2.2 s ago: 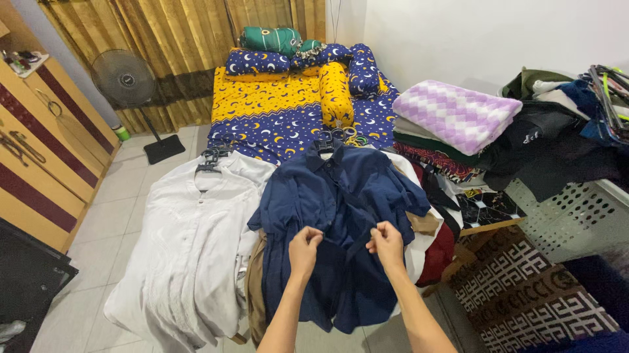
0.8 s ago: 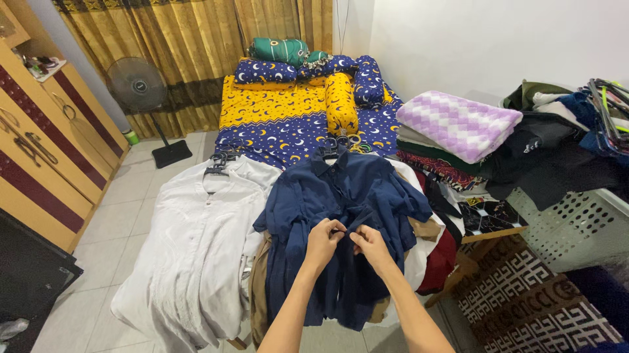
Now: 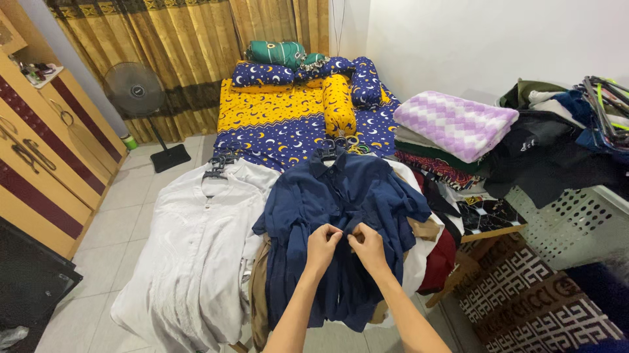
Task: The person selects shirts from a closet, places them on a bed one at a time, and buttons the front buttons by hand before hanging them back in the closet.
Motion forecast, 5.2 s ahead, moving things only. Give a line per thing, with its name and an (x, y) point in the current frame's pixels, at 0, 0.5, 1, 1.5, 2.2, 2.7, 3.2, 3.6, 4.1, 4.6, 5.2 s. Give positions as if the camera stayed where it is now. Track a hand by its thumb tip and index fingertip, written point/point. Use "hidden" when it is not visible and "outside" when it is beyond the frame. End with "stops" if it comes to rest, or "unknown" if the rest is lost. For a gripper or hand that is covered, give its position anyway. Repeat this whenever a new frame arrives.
navy short-sleeved shirt on black hanger: (341, 232) (342, 233) (342, 233) (342, 232) (340, 231) (345, 215) (344, 200) (332, 182) (218, 222) (59, 317) (13, 347)
left hand: (339, 232)/(339, 232) (342, 233)/(340, 233) (340, 235)/(339, 235) (322, 221)/(322, 228) (308, 207)/(298, 192) (320, 185)/(309, 172) (317, 176)/(303, 164) (287, 139)/(278, 139) (127, 180)/(119, 187) outside outside
right hand: (349, 236)/(356, 238) (346, 239)/(354, 238) (352, 238)/(352, 239) (384, 225)/(385, 229) (357, 194)/(364, 180) (363, 164)/(366, 154) (354, 148)/(356, 139) (332, 127)/(335, 120) (194, 177)/(197, 157) (39, 223)/(41, 222) (7, 253)/(19, 251)

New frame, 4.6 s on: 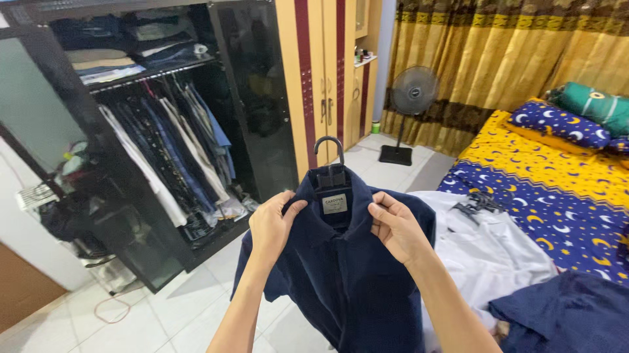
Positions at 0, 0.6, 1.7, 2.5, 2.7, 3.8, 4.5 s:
navy short-sleeved shirt on black hanger: (344, 279) (313, 275) (314, 248) (250, 275) (202, 198) (239, 273) (219, 250)
left hand: (304, 202)/(294, 196) (279, 205)/(272, 200) (242, 246)/(236, 237) (181, 225)/(175, 223) (109, 198)/(113, 178) (147, 224)/(142, 224) (136, 222)/(131, 221)
right hand: (370, 203)/(372, 202) (340, 209)/(344, 211) (322, 153)/(332, 130) (283, 202)/(284, 197) (277, 133)/(260, 115) (332, 211)/(326, 206) (322, 223)/(321, 229)

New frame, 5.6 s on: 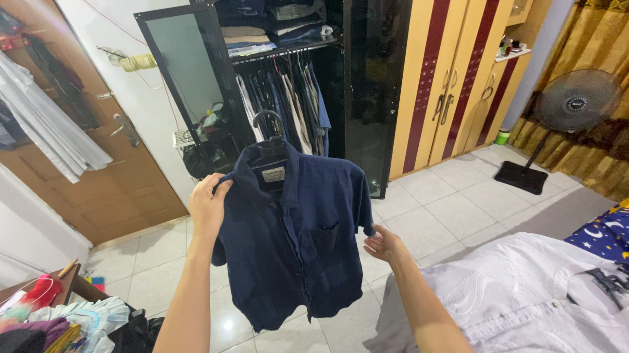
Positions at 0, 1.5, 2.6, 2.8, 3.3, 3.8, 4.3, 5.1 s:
navy short-sleeved shirt on black hanger: (293, 233) (351, 220) (490, 274) stops
left hand: (230, 181)/(227, 179) (318, 134)/(317, 123) (489, 288)/(503, 289) (487, 294)/(489, 288) (485, 287)/(484, 282) (491, 284)/(493, 282) (496, 286)/(494, 281) (494, 288)/(490, 286)
right hand: (372, 223)/(372, 232) (428, 186)/(427, 188) (575, 281)/(588, 278) (508, 293)/(505, 289) (491, 303)/(489, 299) (498, 295)/(499, 293) (497, 295)/(496, 290) (492, 292)/(494, 293)

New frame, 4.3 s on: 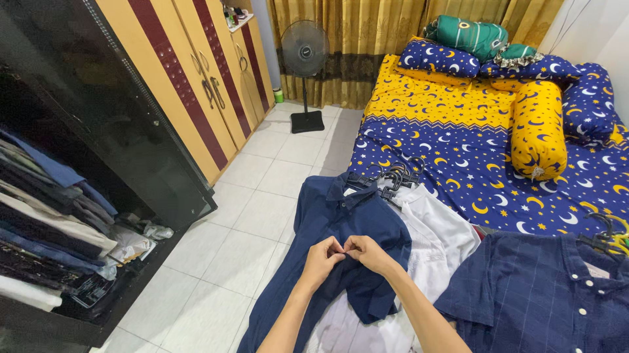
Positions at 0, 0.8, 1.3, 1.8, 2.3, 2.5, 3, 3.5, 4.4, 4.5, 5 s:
navy short-sleeved shirt on black hanger: (336, 249) (337, 249) (336, 248) (335, 249) (336, 247) (336, 248) (336, 246) (340, 248) (209, 250) (185, 265) outside
left hand: (344, 256)/(340, 253) (344, 261)/(340, 261) (341, 264)/(338, 261) (341, 263)/(338, 261) (343, 265)/(340, 260) (343, 265)/(340, 261) (338, 254)/(337, 248) (312, 238)/(312, 239) (78, 218)/(70, 215) (36, 243)/(36, 239) outside
right hand: (350, 255)/(346, 252) (345, 255)/(346, 256) (345, 255)/(348, 255) (344, 256)/(345, 256) (345, 256)/(350, 256) (345, 257)/(350, 257) (345, 254)/(349, 252) (384, 214)/(393, 206) (217, 164)/(222, 154) (196, 184)/(197, 173) (89, 182)/(49, 167)

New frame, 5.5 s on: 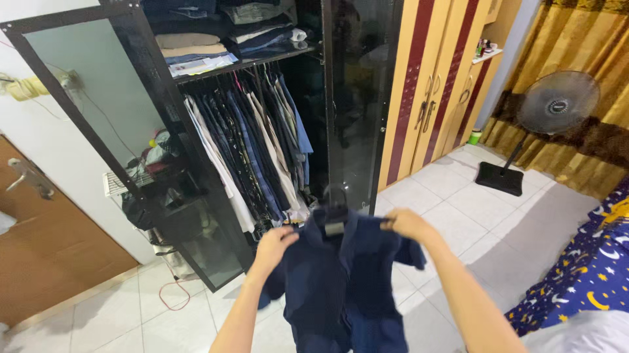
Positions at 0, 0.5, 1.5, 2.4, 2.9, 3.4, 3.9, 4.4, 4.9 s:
navy short-sleeved shirt on black hanger: (342, 286) (363, 216) (350, 148) (339, 131) (323, 138) (343, 131) (342, 125) (328, 131) (315, 101)
left hand: (299, 235)/(294, 230) (304, 193)/(299, 178) (257, 174)/(283, 166) (338, 176)/(346, 186) (304, 170)/(303, 164) (293, 138)/(290, 130) (299, 121)/(295, 109) (296, 109)/(295, 95) (294, 107)/(294, 92)
right hand: (381, 227)/(385, 223) (379, 157)/(384, 148) (391, 96)/(397, 95) (353, 88)/(351, 83) (349, 87)/(350, 77) (350, 108)/(348, 102) (343, 108)/(340, 103) (326, 115)/(329, 106) (314, 84)/(316, 77)

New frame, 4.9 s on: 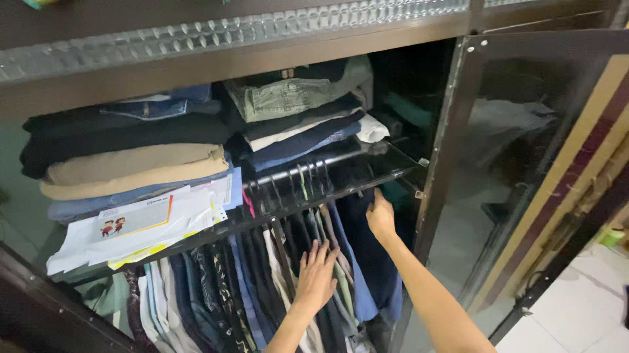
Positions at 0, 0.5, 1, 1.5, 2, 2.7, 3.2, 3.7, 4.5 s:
navy short-sleeved shirt on black hanger: (375, 255) (369, 260) (360, 256) (362, 258) (364, 270) (364, 270) (364, 270) hidden hidden
left hand: (334, 279)/(336, 246) (332, 278)/(334, 244) (334, 275)/(335, 242) (337, 281)/(340, 243) (336, 282)/(339, 245) (366, 326)/(356, 269) outside unknown
right hand: (372, 204)/(376, 189) (346, 177)/(348, 177) (337, 192)/(339, 182) (350, 230)/(353, 213) (361, 240)/(362, 207) (531, 351)/(553, 289) unknown

